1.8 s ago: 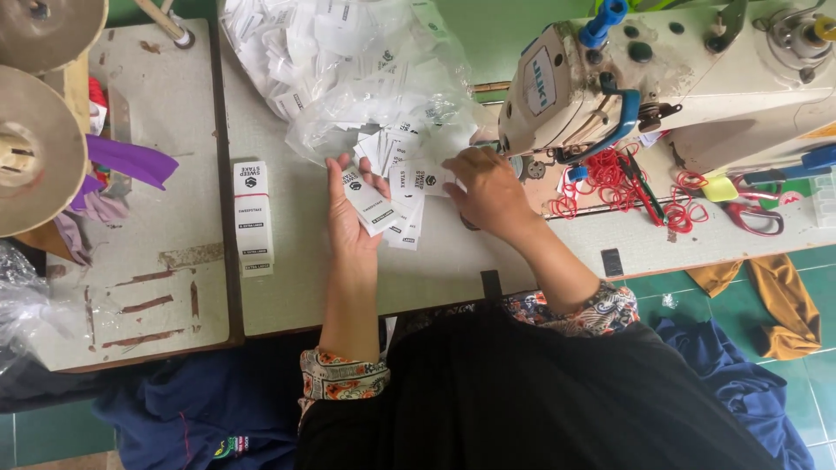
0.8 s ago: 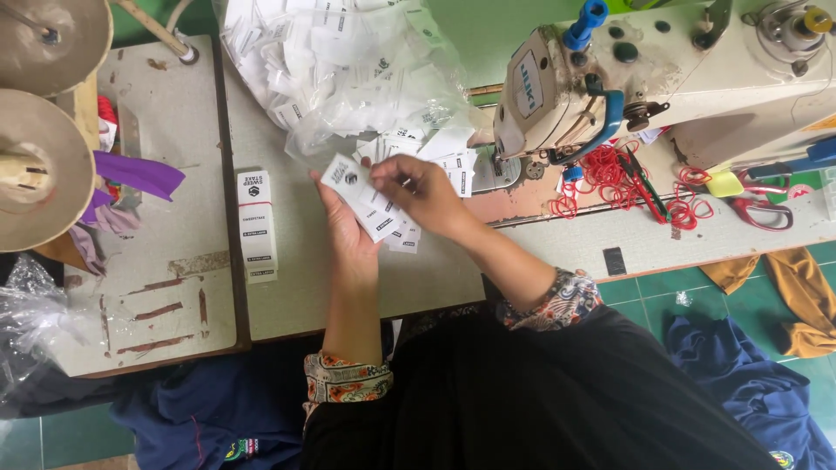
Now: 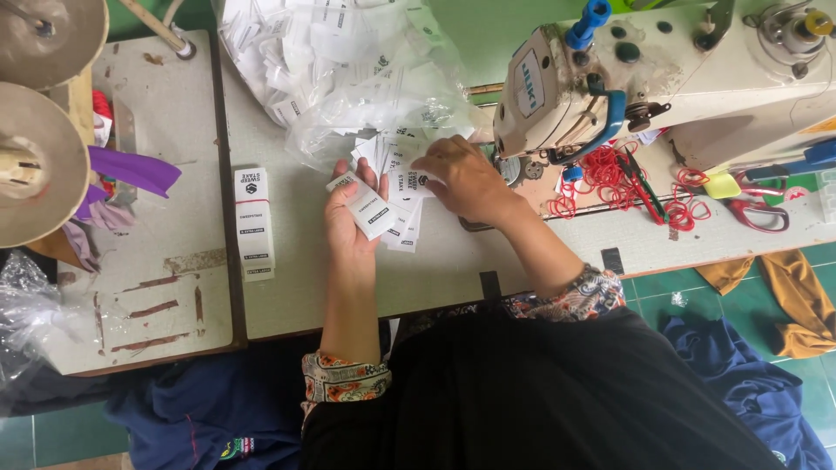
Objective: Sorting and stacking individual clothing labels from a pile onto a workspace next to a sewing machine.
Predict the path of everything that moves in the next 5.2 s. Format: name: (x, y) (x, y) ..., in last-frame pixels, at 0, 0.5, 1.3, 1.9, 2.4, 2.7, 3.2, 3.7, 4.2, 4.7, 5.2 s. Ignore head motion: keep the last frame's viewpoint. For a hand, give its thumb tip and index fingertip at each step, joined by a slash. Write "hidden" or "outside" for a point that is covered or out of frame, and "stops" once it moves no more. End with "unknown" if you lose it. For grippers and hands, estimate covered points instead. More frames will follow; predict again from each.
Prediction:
white printed label: (427, 181) (417, 180) (378, 197) (367, 208) (366, 208) (367, 208) (367, 209) hidden hidden hidden hidden
white printed label: hidden hidden hidden (421, 182) (424, 184) (424, 186) (406, 194) (359, 208) (352, 205) (353, 204) hidden
white printed label: hidden hidden hidden hidden hidden hidden hidden hidden (418, 189) (377, 154) (354, 201)
left hand: (354, 185)/(342, 165) (358, 185)/(346, 163) (320, 168)/(346, 152) (335, 172)/(336, 159) (338, 172)/(338, 160) (339, 172)/(339, 159) (328, 168)/(344, 156) (322, 172)/(323, 156) (317, 171)/(318, 163) (303, 174)/(328, 161) (315, 169)/(323, 154)
right hand: (429, 181)/(415, 168) (431, 172)/(403, 172) (369, 170)/(361, 159) (426, 188)/(424, 168) (427, 190)/(426, 176) (428, 191)/(427, 183) (396, 189)/(394, 185) (389, 156)/(385, 148) (414, 199)/(416, 180) (378, 183)/(379, 143) (359, 244)/(348, 185)

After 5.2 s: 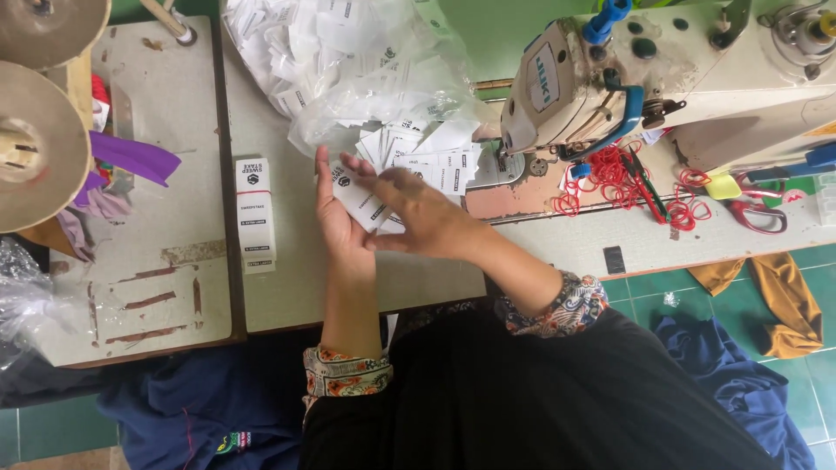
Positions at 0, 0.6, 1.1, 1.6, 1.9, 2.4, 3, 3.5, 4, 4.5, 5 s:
stack of white clothing labels: (359, 198) (360, 198) (363, 200) (363, 197) (367, 198) (361, 201) (364, 203) (383, 213) stops
white printed label: (431, 174) (429, 177) (424, 176) (364, 193) (367, 198) (362, 201) (365, 203) hidden hidden hidden hidden
white printed label: hidden hidden hidden hidden hidden (449, 175) (443, 183) (392, 175) (421, 183) stops
left hand: (320, 162)/(328, 148) (327, 166)/(333, 153) (326, 165)/(339, 154) (325, 162)/(340, 150) (334, 163)/(341, 151) (326, 164)/(342, 153) (328, 164)/(343, 153) (368, 162)/(378, 161) (410, 177)/(389, 163) (401, 174)/(390, 164) (398, 172)/(385, 162)
right hand: (366, 240)/(355, 179) (441, 189)/(438, 162) (435, 176)/(433, 169) (367, 191)/(373, 170) (418, 171)/(414, 161) (457, 191)/(448, 163) (455, 179)/(449, 175) (423, 194)/(415, 193) (420, 183)/(412, 141) (426, 182)/(415, 176) (444, 187)/(440, 186)

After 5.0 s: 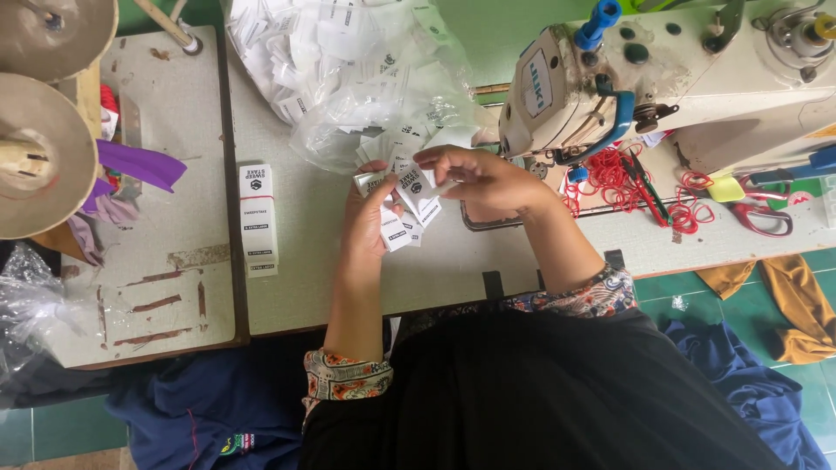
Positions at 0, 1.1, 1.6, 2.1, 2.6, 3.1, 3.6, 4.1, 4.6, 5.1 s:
stack of white clothing labels: (384, 217) (359, 198) (360, 205) (366, 204) (363, 203) (363, 202) (365, 202) (362, 206) (377, 213) (377, 213)
white printed label: (417, 192) (358, 196) (360, 205) (366, 204) hidden hidden hidden hidden hidden hidden
white printed label: hidden (430, 172) (428, 173) (426, 179) (357, 195) (362, 199) (365, 202) (362, 206) hidden hidden
long white printed label: hidden hidden hidden hidden hidden hidden hidden (441, 180) (403, 165) (378, 203)
left hand: (397, 175)/(384, 166) (319, 170)/(343, 161) (325, 169)/(343, 161) (327, 168)/(345, 161) (310, 168)/(343, 154) (318, 165)/(340, 152) (320, 165)/(336, 158) (315, 169)/(341, 158) (347, 157)/(373, 151) (346, 163)/(378, 157)
right hand: (442, 190)/(437, 189) (377, 220)/(361, 200) (435, 180)/(431, 156) (421, 169)/(417, 164) (373, 186)/(374, 182) (378, 184)/(381, 181) (385, 186)/(381, 176) (440, 172)/(430, 164) (414, 155)/(415, 153) (385, 215)/(377, 220)

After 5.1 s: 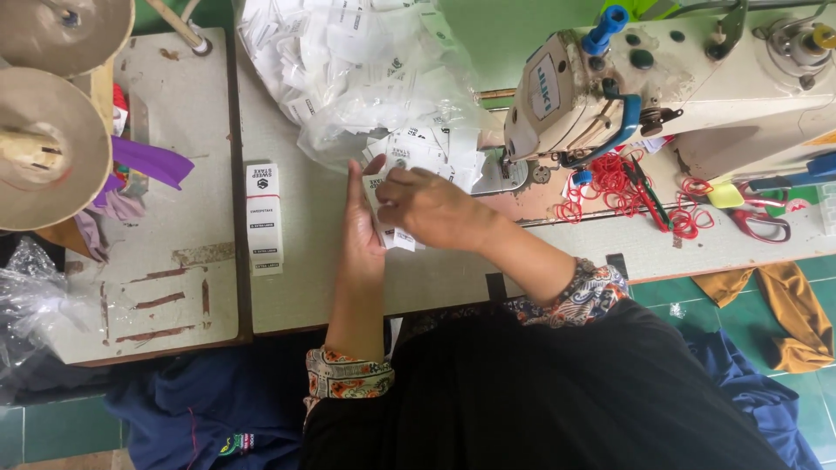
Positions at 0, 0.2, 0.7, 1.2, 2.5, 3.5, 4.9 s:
stack of white clothing labels: (380, 213) (379, 210) (371, 202) (362, 200) (361, 200) (360, 203) (382, 209)
long white printed label: (381, 202) (377, 197) (379, 213) (373, 210) (371, 214) (370, 216) (391, 232)
long white printed label: hidden hidden (415, 192) (415, 192) (443, 186) (422, 186) (431, 192)
left hand: (351, 162)/(381, 157) (373, 169)/(388, 157) (336, 163)/(350, 157) (322, 168)/(336, 159) (326, 170)/(343, 162) (326, 169)/(344, 162) (397, 173)/(385, 164)
right hand: (389, 213)/(381, 219) (384, 223)/(373, 231) (404, 247)/(398, 211) (449, 188)/(444, 177) (451, 204)/(460, 180) (417, 202)/(421, 185) (411, 185)/(409, 155)

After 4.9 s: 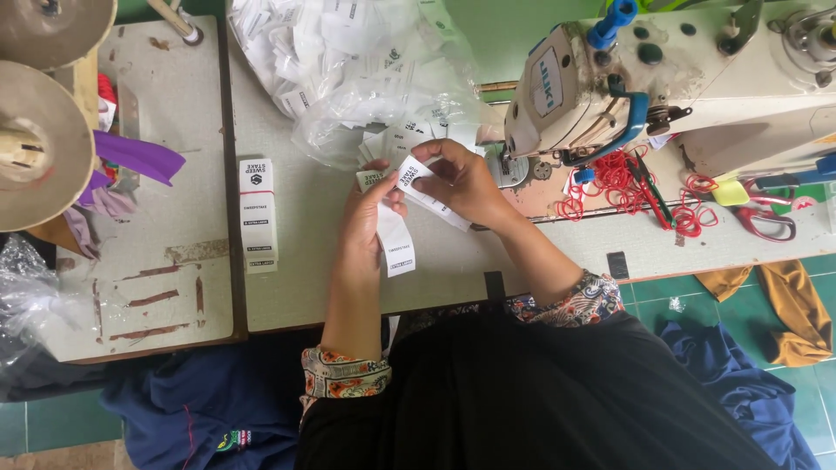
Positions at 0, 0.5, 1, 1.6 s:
right hand: (412, 185)/(411, 154) (422, 186)/(408, 165) (427, 188)/(421, 179) (435, 167)/(437, 158)

